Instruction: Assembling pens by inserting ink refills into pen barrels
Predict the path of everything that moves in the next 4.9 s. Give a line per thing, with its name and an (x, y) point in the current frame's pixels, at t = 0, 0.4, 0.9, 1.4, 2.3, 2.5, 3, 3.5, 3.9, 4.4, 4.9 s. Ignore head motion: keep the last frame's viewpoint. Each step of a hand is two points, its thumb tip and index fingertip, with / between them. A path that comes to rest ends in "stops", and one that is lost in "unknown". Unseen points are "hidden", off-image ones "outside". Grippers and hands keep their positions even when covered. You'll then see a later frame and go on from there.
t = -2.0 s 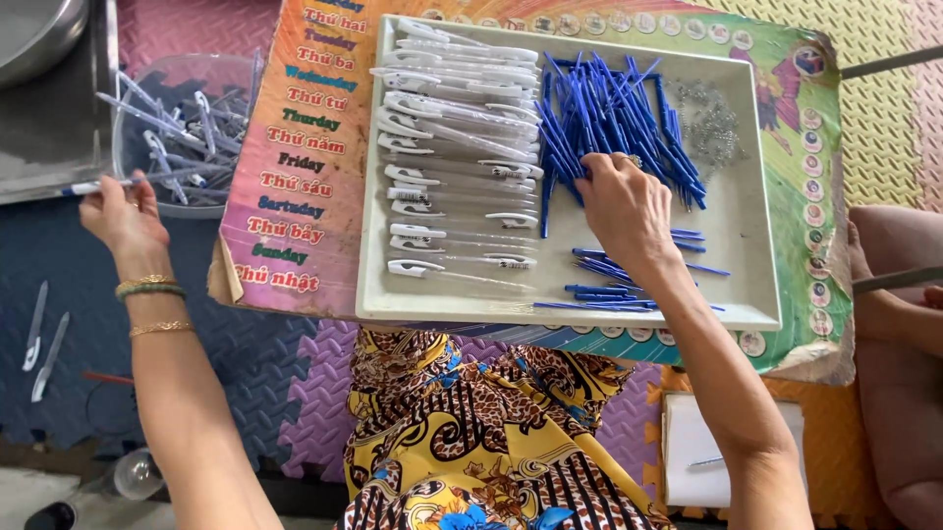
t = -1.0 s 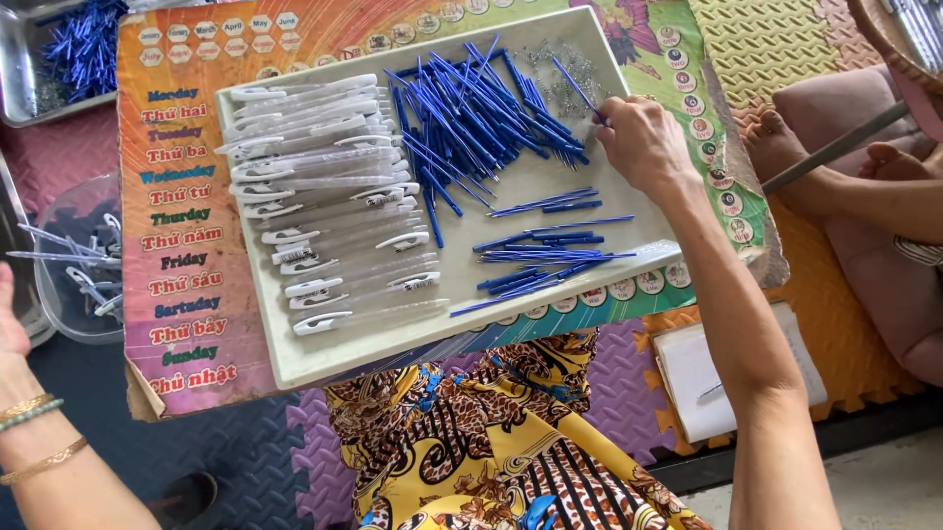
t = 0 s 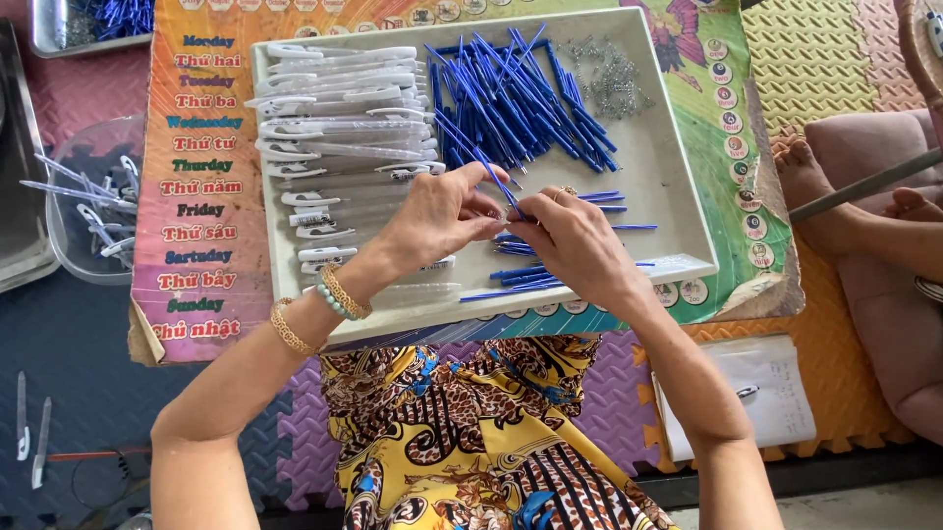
thin blue ink refill: (498, 183) (608, 159) (565, 200) (530, 231) (544, 191) (541, 182) hidden hidden hidden hidden hidden
clear pen barrel with white clip: (427, 265) (425, 263) (422, 261) (420, 258) (437, 244) (447, 238) (427, 209) (418, 215) (429, 222) (440, 227) (442, 223)
left hand: (500, 227)/(512, 179) (487, 225)/(496, 215) (496, 230)/(507, 220) (428, 264)/(432, 250) (439, 256)/(448, 234) (441, 251)/(453, 224) (434, 233)/(439, 178) (422, 225)/(437, 189) (437, 234)/(455, 202) (444, 241)/(456, 211) (448, 238)/(459, 206)
right hand: (518, 224)/(518, 214) (551, 192)/(553, 176) (510, 221)/(509, 210) (500, 247)/(492, 239) (495, 213)/(491, 197) (480, 217)/(471, 201) (460, 203)/(469, 196) (493, 200)/(493, 184) (497, 203)/(497, 192) (502, 198)/(503, 177) (486, 203)/(492, 173)

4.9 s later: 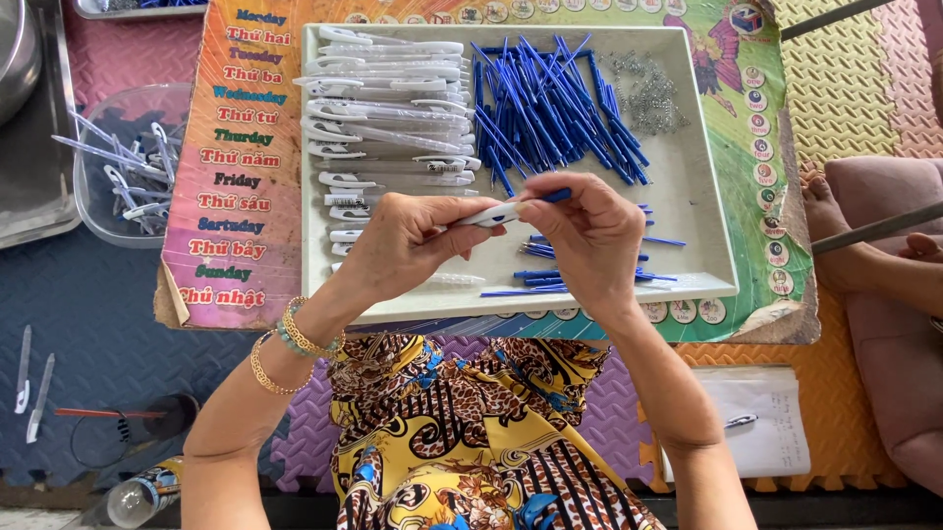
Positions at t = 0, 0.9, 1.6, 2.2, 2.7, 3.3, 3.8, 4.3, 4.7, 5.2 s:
clear pen barrel with white clip: (474, 219) outside (102, 193) hidden hidden hidden hidden hidden hidden hidden
thin blue ink refill: hidden hidden hidden (599, 156) (612, 179) (613, 186) (581, 202) (537, 199) (545, 196) (532, 149)
clear pen barrel with white clip: hidden (414, 216) (414, 216) (414, 216) hidden hidden hidden (445, 212) (432, 214) (470, 189)
left hand: (484, 234)/(498, 203) outside (105, 177)/(82, 184) (392, 176)/(398, 176) (504, 176)/(503, 183) (534, 199)/(537, 191) (514, 202)/(519, 179) (436, 220)/(437, 206) (435, 223)/(446, 204) (478, 209)/(486, 175)
right hand: (525, 203)/(536, 175) (562, 197)/(560, 175) (516, 171)/(522, 153) (575, 183)/(574, 168) (578, 194)/(584, 183) (575, 199)/(581, 188) (536, 207)/(539, 201) (506, 211)/(507, 202) (508, 206)/(514, 199) (583, 156)/(576, 138)

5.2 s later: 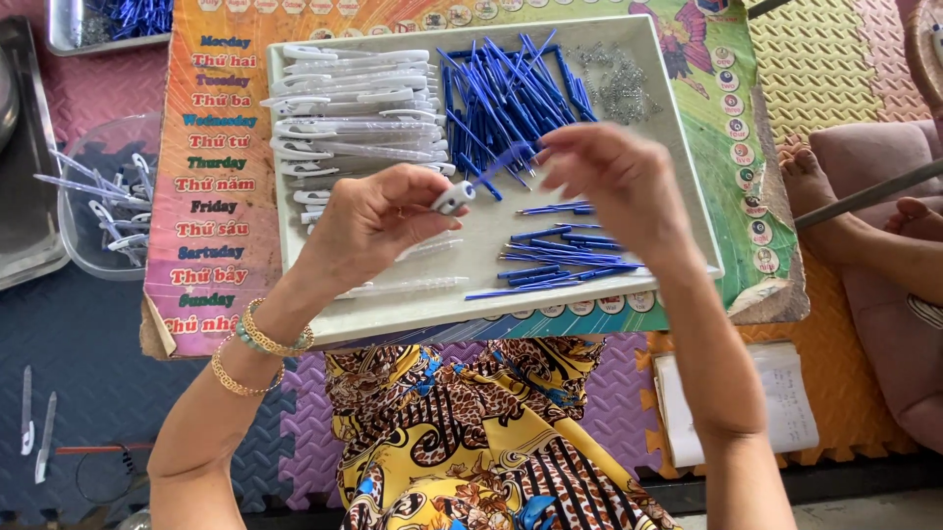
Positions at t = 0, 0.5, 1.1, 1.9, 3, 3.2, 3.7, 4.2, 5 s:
clear pen barrel with white clip: (442, 206) (451, 222) (467, 225) (457, 228) (447, 206) (451, 208) (420, 190) outside (122, 211)
thick blue pen plunger: (586, 106) (596, 113) (574, 178) (534, 205) (493, 184) hidden hidden hidden hidden
left hand: (453, 224)/(458, 189) (464, 220)/(466, 184) (476, 235)/(488, 200) (468, 242)/(478, 212) (459, 220)/(464, 187) (457, 220)/(461, 186) (415, 206)/(424, 174) outside (92, 205)/(96, 203)
right hand: (555, 162)/(546, 144) (618, 158)/(615, 142) (584, 174)/(577, 163) (524, 214)/(521, 200) (502, 216)/(500, 168) (500, 217)/(493, 176) (510, 219)/(510, 173) (545, 221)/(537, 205) (581, 216)/(553, 199)

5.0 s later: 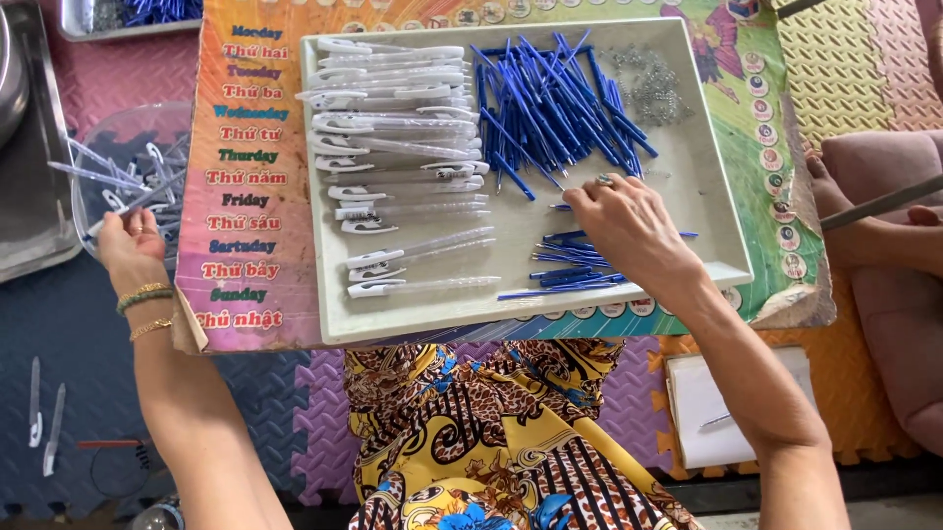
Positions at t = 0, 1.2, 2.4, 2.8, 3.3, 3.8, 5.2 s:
thin blue ink refill: hidden (657, 177) (650, 240) (643, 237) (648, 286) (624, 291) hidden
clear pen barrel with white clip: (423, 286) (423, 286) hidden (455, 277) (422, 187) (465, 218) (536, 231)
left hand: (105, 196)/(109, 194) (260, 59)/(249, 37) (567, 248)/(581, 230) (453, 282)/(463, 269) (392, 162)/(376, 135) (422, 190)/(409, 168) (514, 247)/(532, 228)
right hand: (603, 218)/(576, 200) (672, 179)/(672, 172) (588, 239)/(598, 231) (587, 243)/(592, 232) (583, 271)/(594, 266) (559, 274)/(569, 269) (592, 228)/(582, 217)

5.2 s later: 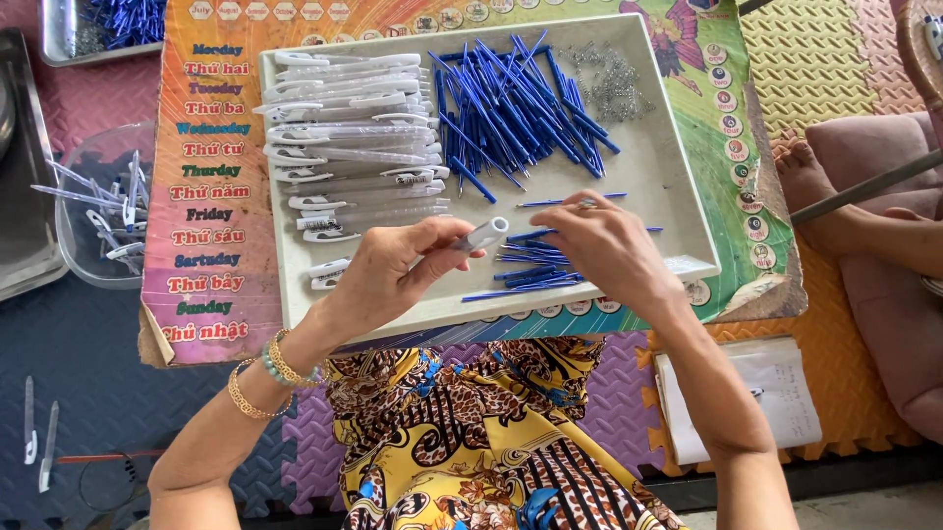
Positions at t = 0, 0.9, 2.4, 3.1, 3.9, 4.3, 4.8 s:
clear pen barrel with white clip: (474, 240) (471, 238) (457, 247) (460, 246) (445, 230) (197, 255) (38, 271)
thick blue pen plunger: hidden (557, 204) (540, 216) (534, 220) (485, 211) hidden hidden
left hand: (461, 256)/(479, 236) (458, 249)/(480, 220) (453, 263)/(476, 236) (455, 262)/(474, 237) (416, 246)/(437, 222) unknown
right hand: (552, 231)/(541, 221) (563, 204)/(565, 192) (540, 222)/(534, 194) (519, 230)/(522, 208) (526, 228)/(524, 175) (545, 183)/(542, 175) (502, 187)/(508, 170)

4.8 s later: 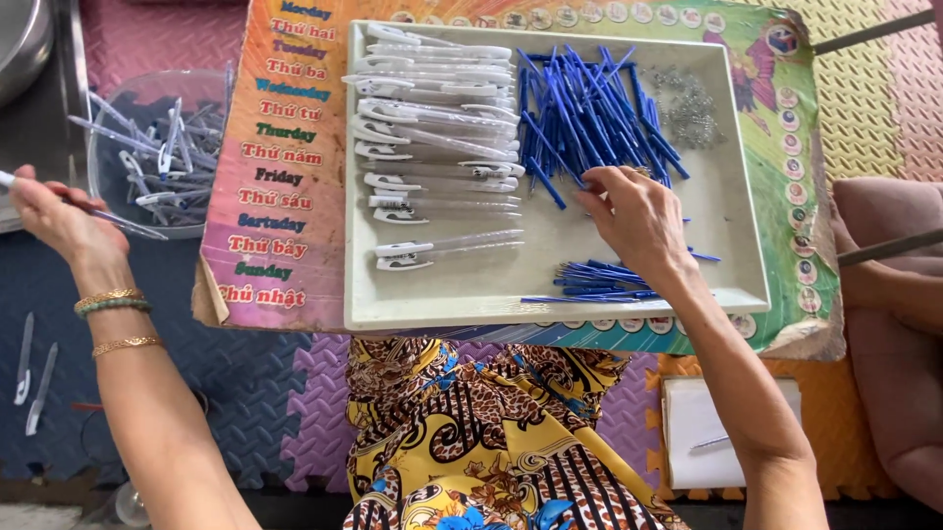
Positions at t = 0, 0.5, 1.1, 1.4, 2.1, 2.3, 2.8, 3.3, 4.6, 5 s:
clear pen barrel with white clip: (81, 206) (131, 140) hidden hidden hidden hidden hidden hidden hidden hidden
thin blue ink refill: hidden hidden (719, 85) (746, 118) (712, 162) (706, 165) (726, 164) (686, 192) (664, 261) (688, 247)
clear pen barrel with white clip: (448, 243) (448, 243) (448, 243) (448, 243) hidden hidden hidden hidden (499, 168) (574, 183)
small metal spring: hidden hidden hidden hidden (585, 191) (599, 193) (614, 188) (612, 199) (593, 226) hidden
left hand: (15, 177)/(24, 162) (140, 130)/(97, 164) (330, 70)/outside (532, 160)/(548, 119) (578, 189)/(573, 189) (581, 194)/(579, 194) (591, 195)/(598, 198) (599, 204)/(604, 201) (474, 144)/(464, 129) (524, 193)/(529, 202)
right hand: (580, 195)/(587, 179) (603, 191)/(587, 185) (713, 134)/(713, 132) (704, 163)/(710, 159) (653, 182)/(652, 170) (644, 183)/(646, 173) (657, 179)/(661, 169) (654, 187)/(631, 182) (616, 247)/(604, 236) (629, 224)/(612, 209)

